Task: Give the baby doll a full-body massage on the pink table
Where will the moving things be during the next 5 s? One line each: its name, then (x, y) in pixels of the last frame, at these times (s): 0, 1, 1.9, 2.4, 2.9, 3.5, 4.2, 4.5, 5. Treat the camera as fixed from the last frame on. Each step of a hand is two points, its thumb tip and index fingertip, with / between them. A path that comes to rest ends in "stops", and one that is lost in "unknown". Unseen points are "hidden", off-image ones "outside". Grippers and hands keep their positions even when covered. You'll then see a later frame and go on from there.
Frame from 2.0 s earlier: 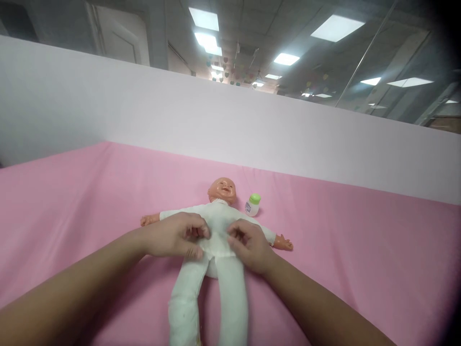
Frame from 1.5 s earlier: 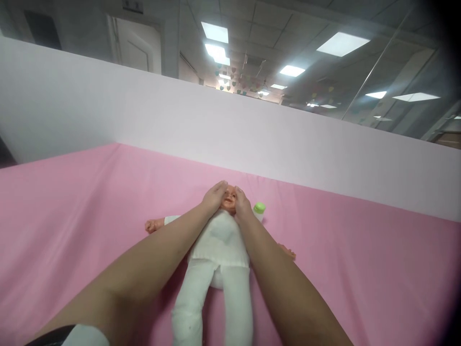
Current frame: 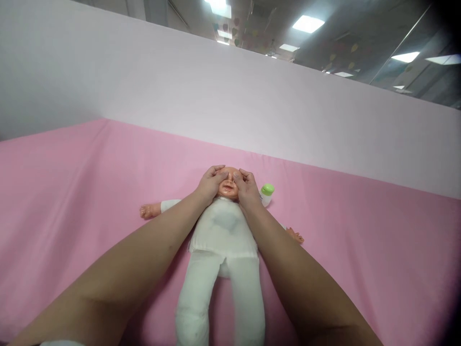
left hand: (228, 172)/(224, 167) (226, 172)/(224, 167) (228, 173)/(223, 168) (226, 176)/(223, 168) (225, 173)/(224, 167) (230, 177)/(225, 169) (225, 176)/(224, 169) (230, 173)/(227, 170) (220, 183)/(219, 173)
right hand: (235, 173)/(239, 170) (238, 174)/(239, 171) (233, 173)/(237, 170) (234, 179)/(237, 169) (237, 174)/(237, 170) (232, 178)/(238, 171) (235, 180)/(238, 170) (235, 173)/(237, 172) (245, 181)/(240, 181)

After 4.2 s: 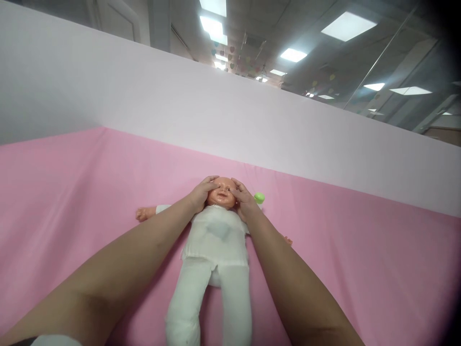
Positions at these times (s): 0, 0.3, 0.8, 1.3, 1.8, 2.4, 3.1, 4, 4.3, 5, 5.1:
left hand: (221, 185)/(219, 178) (225, 182)/(222, 179) (216, 190)/(215, 182) (222, 197)/(215, 185) (218, 191)/(216, 186) (218, 193)/(215, 185) (220, 195)/(215, 185) (220, 195)/(215, 186) (212, 188)/(215, 185) stops
right hand: (230, 188)/(232, 179) (229, 182)/(232, 181) (239, 190)/(234, 189) (223, 198)/(234, 186) (234, 193)/(234, 187) (232, 195)/(233, 187) (227, 196)/(233, 188) (227, 196)/(232, 190) (237, 193)/(233, 189) stops

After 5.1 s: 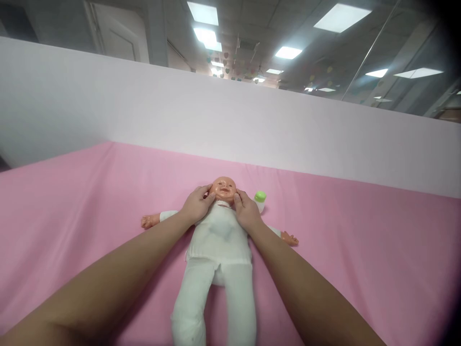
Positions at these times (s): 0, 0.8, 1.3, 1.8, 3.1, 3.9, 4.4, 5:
left hand: (214, 192)/(213, 186) (216, 193)/(215, 187) (223, 200)/(216, 187) (212, 189)/(214, 185) (260, 183)/(260, 189) (192, 178)/(216, 181) (205, 184)/(235, 189) (191, 180)/(222, 184)
right hand: (236, 194)/(233, 190) (231, 196)/(232, 189) (223, 201)/(234, 191) (234, 194)/(235, 189) (258, 203)/(251, 191) (199, 238)/(202, 206) (196, 246)/(205, 200) (190, 273)/(195, 215)

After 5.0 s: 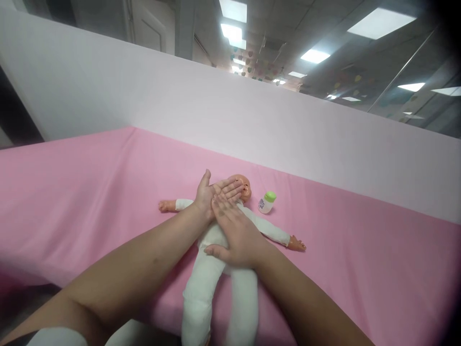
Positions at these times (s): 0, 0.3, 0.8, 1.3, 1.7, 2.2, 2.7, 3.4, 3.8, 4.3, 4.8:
baby doll in white clothes: (228, 234) (228, 234) (228, 234) (228, 234) (228, 234) (228, 234) (228, 234) (228, 234) (228, 234) (227, 232) (226, 224)
left hand: (210, 168)/(237, 177) (218, 170)/(245, 179) (205, 165)/(231, 171) (214, 167)/(240, 177) (211, 167)/(236, 175) (209, 164)/(234, 173) (220, 168)/(248, 180) (215, 165)/(240, 174) (219, 163)/(242, 176) (233, 197)/(233, 204) (225, 196)/(229, 196)
right hand: (204, 249)/(212, 200) (212, 231)/(221, 191) (209, 243)/(209, 203) (215, 230)/(222, 190) (206, 249)/(212, 198) (211, 230)/(219, 193) (206, 237)/(221, 192) (201, 247)/(215, 196) (212, 222)/(223, 189) (231, 234)/(224, 215) (226, 267)/(212, 237)

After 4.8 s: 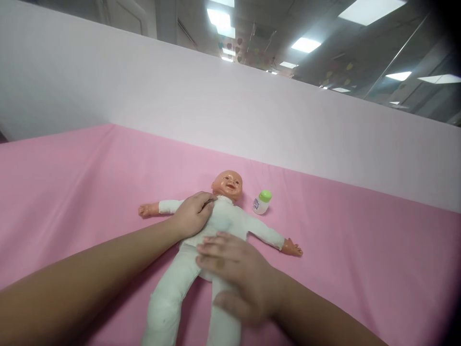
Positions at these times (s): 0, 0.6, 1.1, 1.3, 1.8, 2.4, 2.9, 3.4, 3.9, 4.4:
left hand: (214, 202)/(219, 200) (216, 204)/(219, 199) (233, 276)/(255, 259) (229, 246)/(245, 223) (215, 205)/(220, 196) (215, 206)/(217, 196) (231, 274)/(248, 260) (222, 216)/(222, 197) (216, 207)/(219, 200) (219, 220)/(225, 206)
right hand: (212, 302)/(195, 259) (225, 239)/(221, 211) (247, 220)/(233, 202) (245, 220)/(232, 202) (238, 226)/(231, 210) (227, 235)/(221, 212) (242, 212)/(233, 206) (237, 222)/(234, 204) (208, 318)/(194, 251) (243, 221)/(233, 202)

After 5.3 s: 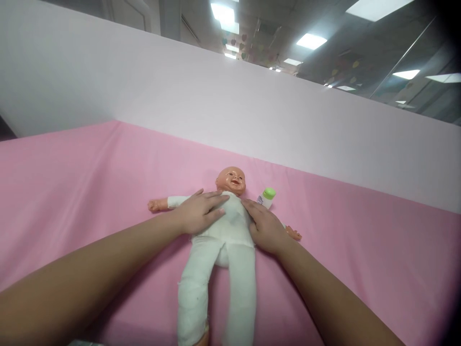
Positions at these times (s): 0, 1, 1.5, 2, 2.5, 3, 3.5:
baby doll in white clothes: (226, 224) (224, 219) (226, 212) stops
left hand: (225, 210)/(230, 196) (218, 203)/(217, 197) (182, 201)/(171, 191) (171, 191)/(166, 184) (175, 191)/(172, 184) (173, 187)/(168, 188) (170, 189)/(172, 184)
right hand: (253, 223)/(239, 201) (237, 216)/(237, 198) (261, 219)/(269, 212) (273, 222)/(283, 216) (290, 219)/(291, 214) (288, 217)/(292, 217) (292, 213)/(295, 206)

